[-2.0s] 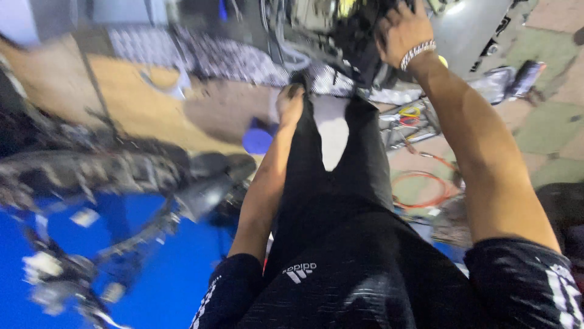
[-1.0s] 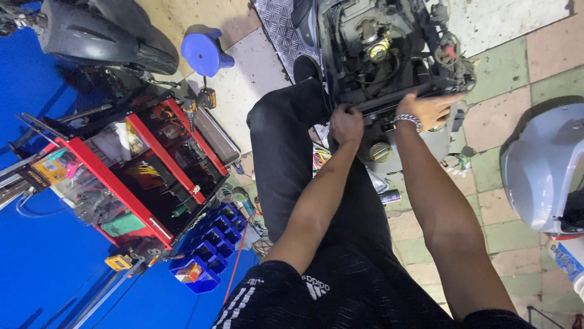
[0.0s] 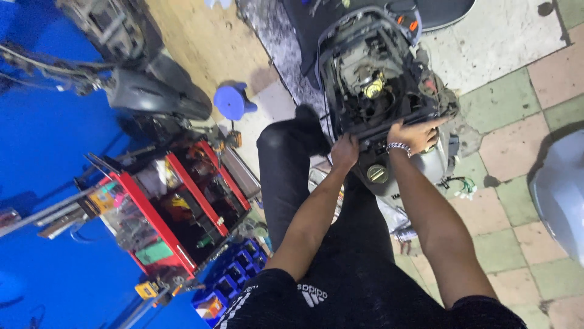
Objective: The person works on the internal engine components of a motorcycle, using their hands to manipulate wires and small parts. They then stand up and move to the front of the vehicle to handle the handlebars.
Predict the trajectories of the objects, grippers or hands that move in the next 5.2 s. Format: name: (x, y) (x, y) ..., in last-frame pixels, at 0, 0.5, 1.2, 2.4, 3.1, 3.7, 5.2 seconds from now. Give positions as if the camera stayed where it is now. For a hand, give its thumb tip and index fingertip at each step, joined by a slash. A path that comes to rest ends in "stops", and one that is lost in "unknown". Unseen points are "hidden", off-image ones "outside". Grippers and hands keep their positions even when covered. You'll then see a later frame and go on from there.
grey scooter with exposed engine: (365, 69) (355, 66) (319, 36) (336, 39) (338, 30) (322, 28) (327, 36)
left hand: (351, 133)/(349, 135) (357, 142)/(356, 140) outside outside outside outside outside
right hand: (397, 124)/(442, 119) (394, 126)/(441, 116) (372, 154)/(374, 177) (348, 151)/(355, 160) (353, 147)/(359, 159) (353, 156)/(359, 158) (352, 156)/(353, 159)

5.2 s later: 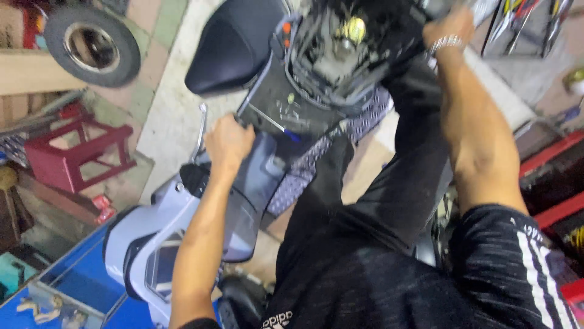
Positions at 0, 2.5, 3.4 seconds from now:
right hand: (433, 34)/(439, 31) (432, 20)/(434, 12) (429, 32)/(429, 22)

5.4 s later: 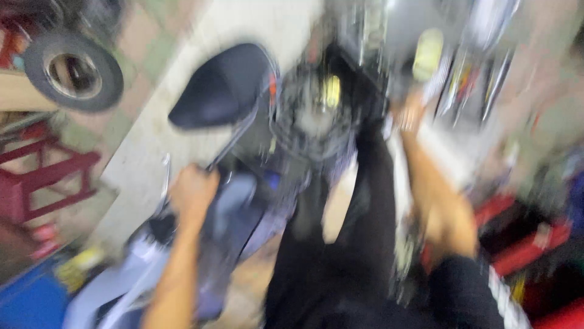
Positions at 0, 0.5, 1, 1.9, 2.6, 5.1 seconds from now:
grey scooter with exposed engine: (278, 151) (276, 147) (278, 150) (281, 153) (282, 143) (290, 116)
left hand: (213, 152)/(202, 154) (234, 172)/(225, 170) (235, 172)/(225, 169) (234, 176)/(223, 173) (232, 172)/(222, 170) (283, 104)/(280, 107)
right hand: (413, 66)/(424, 54) (401, 103)/(400, 95) (403, 101)/(402, 93) (396, 107)/(404, 95) (390, 100)/(396, 97) (415, 39)/(424, 39)

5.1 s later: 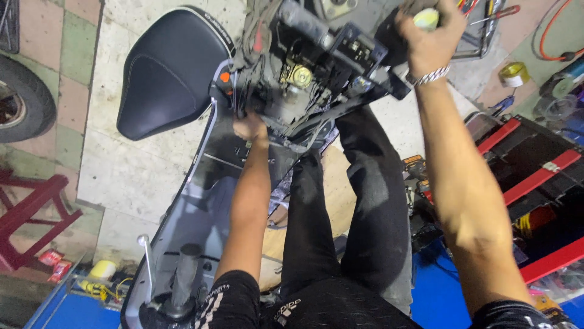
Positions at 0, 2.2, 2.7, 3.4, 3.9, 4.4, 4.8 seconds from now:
grey scooter with exposed engine: (255, 137) (244, 150) (251, 140) (245, 144) (246, 127) (247, 143) (249, 141)
right hand: (399, 16)/(413, 15) (417, 5)/outside unknown

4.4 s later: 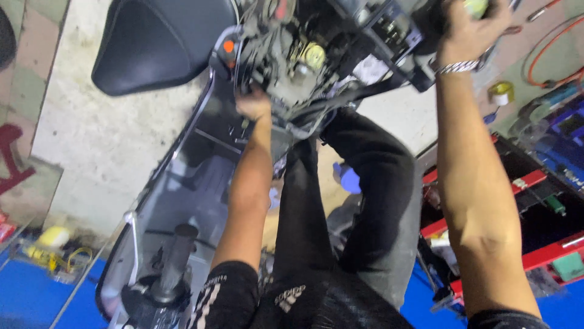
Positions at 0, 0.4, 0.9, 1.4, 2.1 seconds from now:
right hand: outside outside (452, 8)/(466, 3) (476, 1)/outside outside/(466, 3)

